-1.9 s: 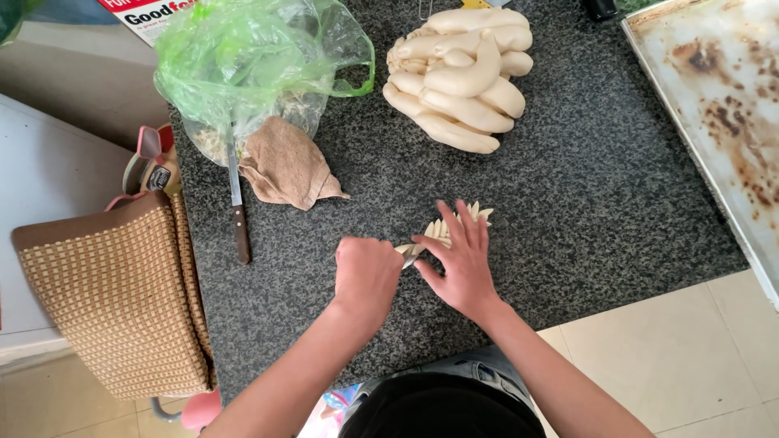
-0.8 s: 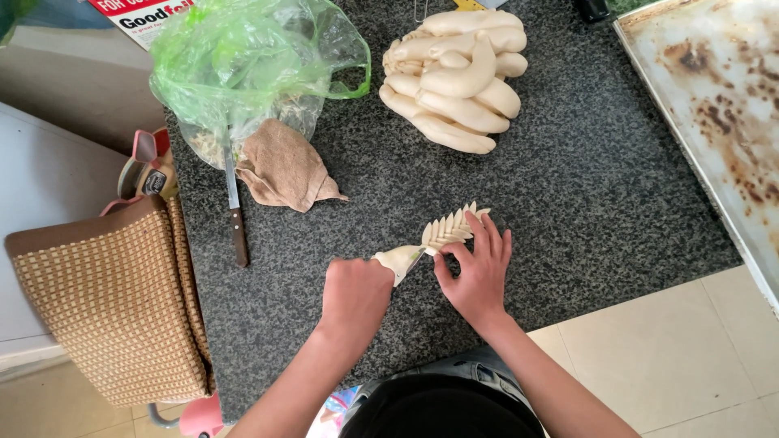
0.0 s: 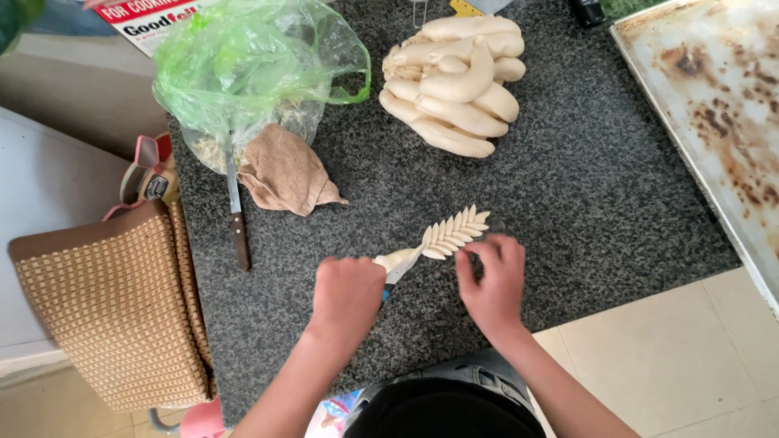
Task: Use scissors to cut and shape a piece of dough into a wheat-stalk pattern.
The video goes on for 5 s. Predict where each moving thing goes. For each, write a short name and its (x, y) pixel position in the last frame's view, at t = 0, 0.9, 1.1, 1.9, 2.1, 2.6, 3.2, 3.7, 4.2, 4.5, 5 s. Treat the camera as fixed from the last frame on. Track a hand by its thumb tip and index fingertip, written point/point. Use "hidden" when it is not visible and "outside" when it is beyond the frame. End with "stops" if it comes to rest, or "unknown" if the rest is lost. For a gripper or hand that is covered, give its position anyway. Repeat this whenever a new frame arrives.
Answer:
blue-handled scissors: (389, 282) (372, 272) (371, 275) (355, 268) (356, 271) (375, 270) (387, 267) (397, 266) (381, 275) (375, 280) (373, 285)
left hand: (352, 279)/(366, 292) (335, 267)/(342, 294) (334, 272)/(345, 293) (324, 268)/(328, 278) (323, 264)/(332, 263) (349, 265)/(358, 239) (362, 265)/(367, 242) (366, 267)/(367, 281) (346, 278)/(355, 292) (340, 280)/(349, 294) (338, 287)/(347, 299)
right hand: (456, 255)/(461, 257) (658, 392)/(653, 394) outside (487, 262)/(477, 264) (456, 227)/(449, 224) (431, 251)/(423, 244) (426, 252)/(419, 246) (418, 261)/(420, 245) (422, 240)/(426, 233) (427, 235)/(433, 220) (419, 262)/(422, 229)

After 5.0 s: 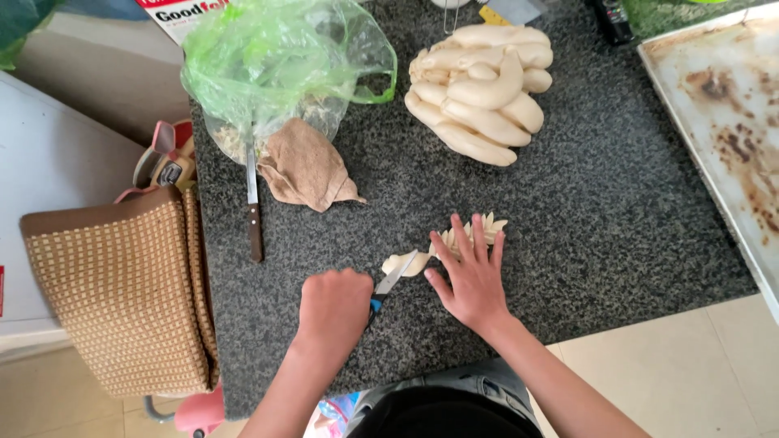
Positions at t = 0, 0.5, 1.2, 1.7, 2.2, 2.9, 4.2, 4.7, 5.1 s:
blue-handled scissors: (381, 290) (377, 294) (387, 275) (396, 269) (405, 267) (400, 283) (399, 285) (374, 273) (391, 271)
left hand: (346, 289)/(354, 302) (345, 296)/(346, 302) (361, 274)/(371, 250) (367, 270)/(376, 245) (369, 270)/(379, 281) (368, 281)/(371, 299) (363, 283)/(373, 297) (345, 268)/(358, 248) (361, 274)/(373, 249)
right hand: (428, 269)/(433, 236) (429, 283)/(435, 242) (438, 265)/(433, 245) (432, 265)/(426, 251) (427, 266)/(426, 247) (437, 263)/(445, 260) (443, 261)/(462, 262) (450, 255)/(449, 248) (431, 262)/(425, 255)

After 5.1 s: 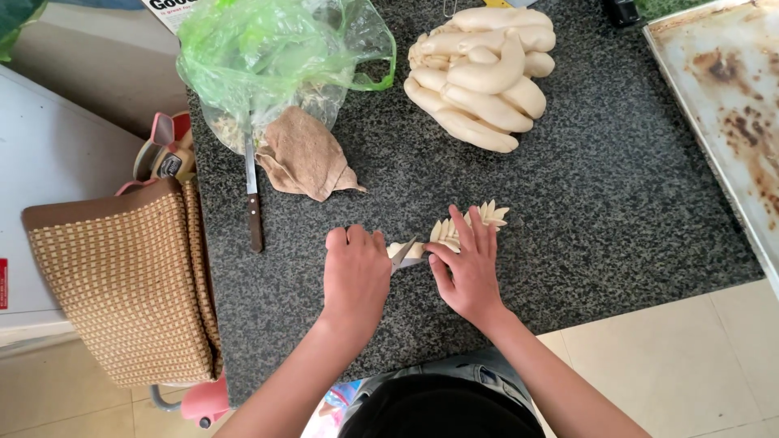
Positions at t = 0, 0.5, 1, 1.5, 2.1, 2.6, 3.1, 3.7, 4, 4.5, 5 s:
blue-handled scissors: (392, 264) (398, 260) (400, 262) (379, 270) (371, 273) (368, 277) (366, 272) (384, 267) (389, 264) (398, 262) (391, 272)
left hand: (361, 267)/(373, 242) (359, 264)/(367, 271) (362, 268)/(370, 282) (340, 271)/(349, 290) (331, 275)/(341, 288) (329, 279)/(338, 293) (329, 270)/(337, 276) (353, 269)/(366, 239) (353, 268)/(363, 247) (356, 270)/(368, 281) (355, 274)/(359, 291)
right hand: (432, 254)/(426, 247) (429, 253)/(426, 246) (421, 254)/(426, 243) (431, 238)/(439, 221) (419, 260)/(424, 227) (421, 271)/(421, 236) (425, 260)/(427, 229) (429, 258)/(422, 247) (425, 259)/(420, 248) (417, 261)/(414, 245) (425, 253)/(429, 247)

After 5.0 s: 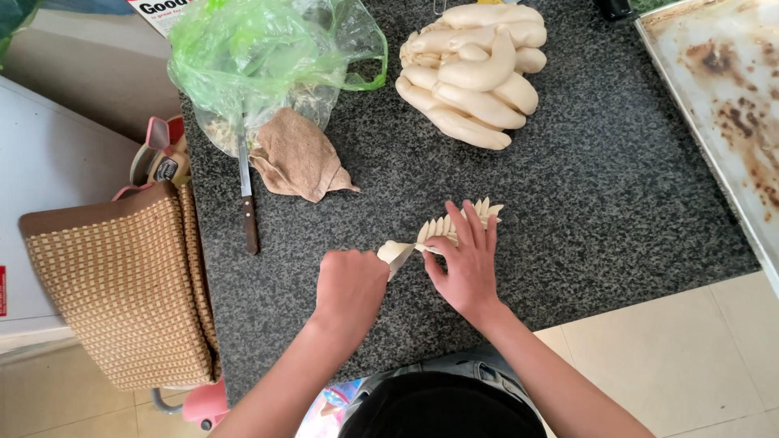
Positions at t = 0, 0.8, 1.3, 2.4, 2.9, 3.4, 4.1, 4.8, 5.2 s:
blue-handled scissors: (391, 270) (394, 272) (387, 271) (385, 262) (393, 263) (369, 271) (363, 270) stops
left hand: (354, 273)/(359, 290) (358, 276)/(367, 289) (350, 270)/(359, 283) (343, 267)/(352, 272) (357, 268)/(365, 284) (332, 272)/(338, 294) (322, 272)/(334, 291) (322, 270)/(330, 284) (324, 267)/(330, 279)
right hand: (425, 251)/(429, 245) (432, 249)/(446, 249) (439, 250)/(456, 240) (419, 253)/(414, 245) (414, 254)/(420, 243) (420, 242)/(426, 235) (408, 237)/(417, 235) (417, 235)/(429, 229) (414, 255)/(414, 230)

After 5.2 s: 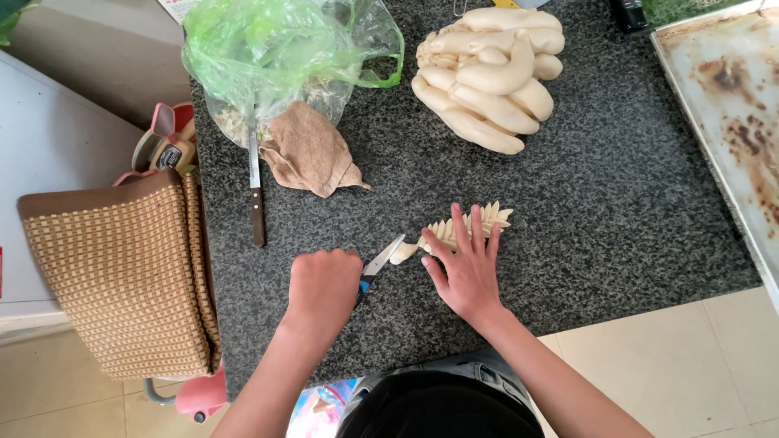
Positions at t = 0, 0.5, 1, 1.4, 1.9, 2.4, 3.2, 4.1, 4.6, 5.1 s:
blue-handled scissors: (369, 271) (363, 274) (365, 272) (385, 267) (384, 267) (393, 265) (394, 276) (384, 274) (374, 272) (383, 267)
left hand: (334, 265)/(339, 278) (328, 272)/(336, 280) (335, 269)/(347, 247) (354, 267)/(365, 239) (348, 267)/(363, 240) (354, 267)/(362, 279) (356, 272)/(362, 299) (345, 269)/(355, 279) (344, 271)/(357, 244) (342, 270)/(355, 260)
right hand: (424, 257)/(424, 232) (420, 274)/(420, 241) (437, 262)/(431, 243) (426, 261)/(418, 252) (421, 260)/(417, 252) (419, 262)/(416, 247) (433, 258)/(443, 255) (440, 258)/(460, 255) (425, 254)/(421, 249) (421, 256)/(416, 253)

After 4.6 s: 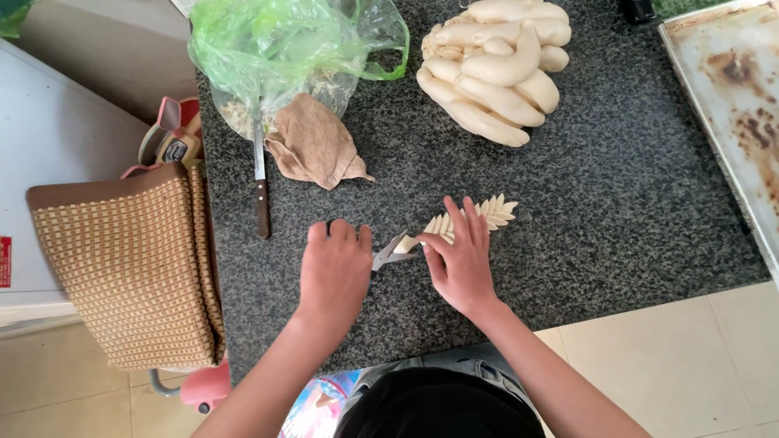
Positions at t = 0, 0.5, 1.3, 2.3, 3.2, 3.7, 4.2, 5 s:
blue-handled scissors: (377, 260) (386, 257) (393, 258) (363, 261) (379, 258) (382, 257) (389, 257) (388, 267)
left hand: (347, 259)/(361, 233) (346, 258)/(359, 249) (356, 262)/(367, 277) (324, 262)/(336, 275) (346, 259)/(361, 232) (344, 255)/(349, 263) (351, 260)/(358, 281) (345, 268)/(357, 289)
right hand: (428, 244)/(424, 239) (425, 246)/(419, 243) (416, 247)/(423, 239) (416, 256)/(415, 233) (422, 247)/(417, 240) (419, 250)/(417, 242) (412, 250)/(417, 241) (428, 252)/(437, 254)

